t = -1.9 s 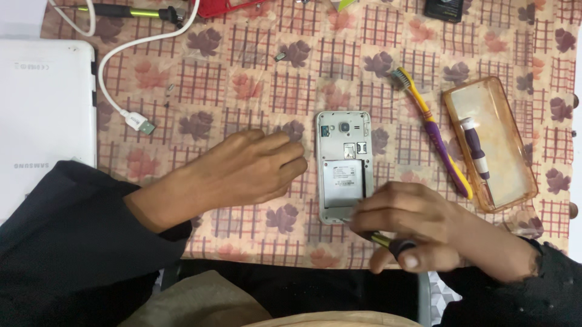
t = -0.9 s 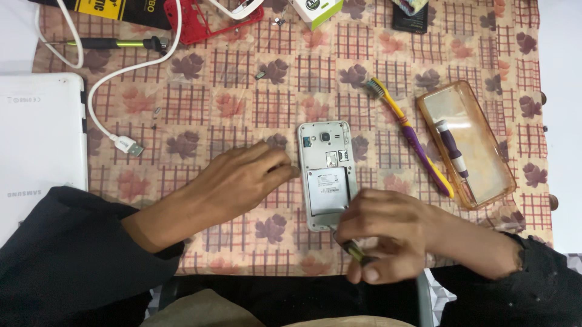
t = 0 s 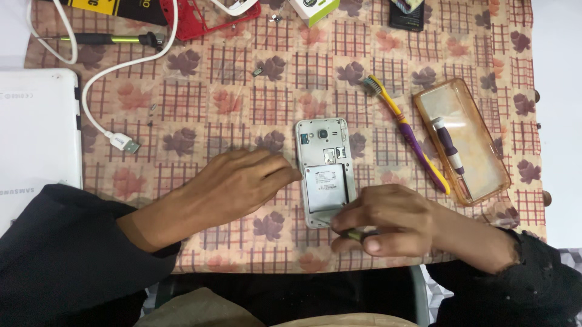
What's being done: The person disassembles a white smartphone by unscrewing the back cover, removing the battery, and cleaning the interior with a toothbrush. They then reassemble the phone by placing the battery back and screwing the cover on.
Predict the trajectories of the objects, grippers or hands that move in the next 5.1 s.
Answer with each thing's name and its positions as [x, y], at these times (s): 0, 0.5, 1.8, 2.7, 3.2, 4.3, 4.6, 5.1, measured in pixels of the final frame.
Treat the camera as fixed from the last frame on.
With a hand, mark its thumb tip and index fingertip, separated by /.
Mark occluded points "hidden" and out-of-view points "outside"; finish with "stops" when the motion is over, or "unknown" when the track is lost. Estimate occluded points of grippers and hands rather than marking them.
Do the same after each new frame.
black and green screwdriver: [352, 234] [348, 246] [367, 246] [379, 253] [377, 257] [380, 256] [380, 244] [403, 114]
left hand: [275, 182]/[292, 174] [281, 186]/[293, 180] [292, 211]/[308, 180] [295, 215]/[311, 182] [297, 217]/[313, 188] [301, 214]/[315, 181] [301, 218]/[319, 166] [300, 236]/[313, 209]
right hand: [359, 258]/[362, 244] [349, 261]/[350, 264] [420, 289]/[355, 229] [447, 293]/[367, 244] [444, 295]/[366, 250] [442, 293]/[363, 256] [443, 276]/[365, 243] [391, 118]/[443, 106]

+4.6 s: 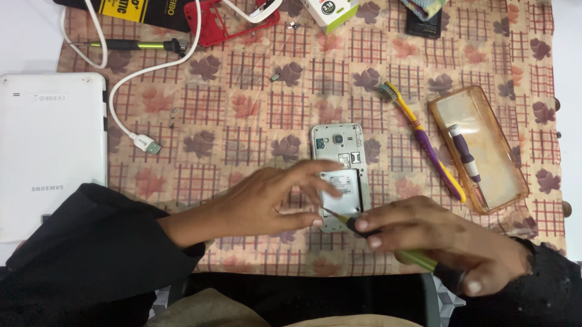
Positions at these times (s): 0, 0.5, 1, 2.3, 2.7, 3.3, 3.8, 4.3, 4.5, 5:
black and green screwdriver: [397, 247] [423, 119] [415, 120] [393, 117] [385, 124] [390, 118] [392, 128] [389, 120] [392, 129] [391, 121]
left hand: [317, 220]/[336, 168] [315, 237]/[329, 212] [313, 240]/[326, 218] [320, 253]/[349, 257] [321, 248]/[341, 244] [317, 244]/[326, 235] [319, 243]/[315, 234] [315, 242]/[308, 236] stops
right hand: [462, 281]/[381, 246] [410, 122]/[464, 111] [406, 123]/[448, 111] [380, 135]/[422, 108] [380, 134]/[408, 108] [389, 129]/[411, 101] [371, 142]/[415, 107] [377, 134]/[415, 102] [375, 139]/[414, 104] [380, 137]/[415, 106]

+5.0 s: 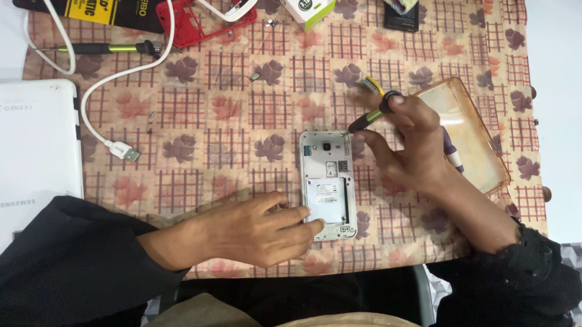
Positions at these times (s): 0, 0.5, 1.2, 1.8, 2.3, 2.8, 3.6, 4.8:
black and green screwdriver: [370, 117] [370, 128] [361, 193] [352, 200] [356, 199] stops
white smartphone with its back open: [327, 185] [326, 185] [321, 152] stops
left hand: [302, 246]/[292, 234] [302, 241]/[299, 230] [297, 201]/[298, 186] [292, 197]/[297, 184] stops
right hand: [361, 134]/[393, 102] [346, 139]/[390, 110] [348, 212]/[375, 174] [343, 213]/[363, 191] [372, 210]/[375, 200] [373, 219]/[381, 207] [373, 209]/[373, 206] [351, 219]/[372, 205]

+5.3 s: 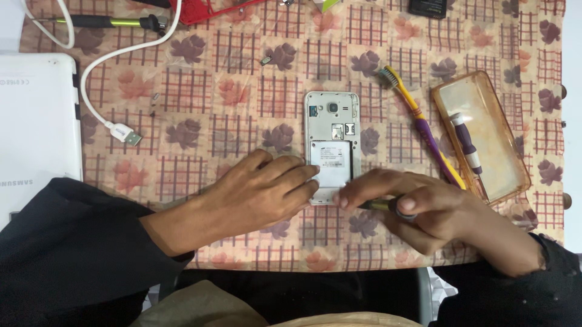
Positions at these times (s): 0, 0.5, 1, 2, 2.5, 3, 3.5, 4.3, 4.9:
black and green screwdriver: [375, 204] [376, 209] [394, 215] [376, 209] [375, 208] [377, 210] [366, 210] [370, 203] [373, 203]
left hand: [301, 193]/[306, 181] [304, 205]/[306, 181] [309, 207]/[310, 197] [288, 165]/[284, 162] [288, 168]/[285, 165] [290, 169]/[285, 165] [292, 169]/[287, 168] stops
right hand: [377, 224]/[394, 204] [379, 219]/[400, 207] [436, 224]/[382, 214] [373, 229]/[372, 214] [392, 218]/[366, 210] [401, 214]/[364, 210] [359, 228]/[383, 212] [370, 225]/[390, 206] [367, 218]/[391, 203]

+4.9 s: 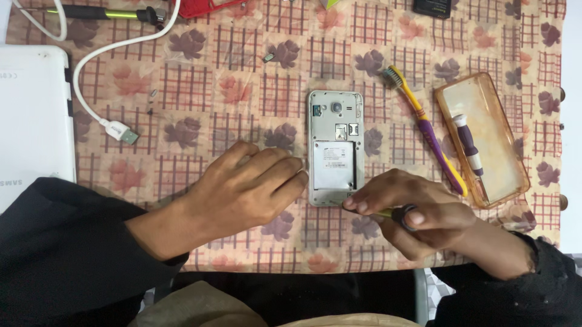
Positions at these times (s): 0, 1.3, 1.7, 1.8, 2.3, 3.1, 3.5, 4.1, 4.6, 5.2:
black and green screwdriver: [380, 213] [376, 223] [373, 220] [374, 222] [377, 218] [371, 214] [384, 215] [454, 208] [447, 204] [442, 206]
left hand: [294, 177]/[293, 174] [291, 178]/[295, 175] [293, 183]/[296, 177] [292, 182]/[296, 176] [292, 183]/[296, 177] [295, 185]/[297, 175] [299, 188]/[305, 181] [308, 202]/[318, 197] [312, 197]/[311, 196] [313, 200]/[315, 200]
right hand: [372, 226]/[402, 216] [377, 239]/[398, 234] [369, 247]/[395, 228] [361, 242]/[400, 228] [363, 234]/[398, 226] [358, 237]/[393, 222] [423, 229]/[368, 223] [420, 225]/[430, 197] [415, 219]/[422, 194] [439, 224]/[409, 197]

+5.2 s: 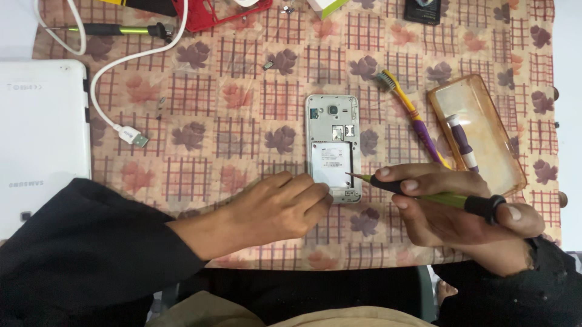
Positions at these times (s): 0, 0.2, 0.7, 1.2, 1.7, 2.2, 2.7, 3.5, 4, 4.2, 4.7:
black and green screwdriver: [432, 195] [430, 193] [433, 195] [447, 186] [384, 192] [373, 200] [355, 210] [354, 201] [355, 206] [361, 202] [349, 206]
left hand: [312, 195]/[313, 196] [307, 197]/[314, 196] [318, 198]/[326, 188] [301, 182]/[307, 173] [253, 152]/[267, 145] [310, 188]/[309, 170] [307, 190]/[311, 177] [309, 195]/[320, 195] [301, 199]/[319, 198] [297, 196]/[317, 197] [294, 195]/[320, 198]
right hand: [430, 211]/[402, 189] [455, 202]/[413, 193] [404, 208]/[411, 183] [408, 185]/[516, 201] [423, 192]/[373, 190] [404, 205]/[362, 201] [349, 226]/[375, 210] [353, 214]/[382, 196] [351, 222]/[382, 208] [356, 217]/[380, 202] [339, 217]/[359, 199]

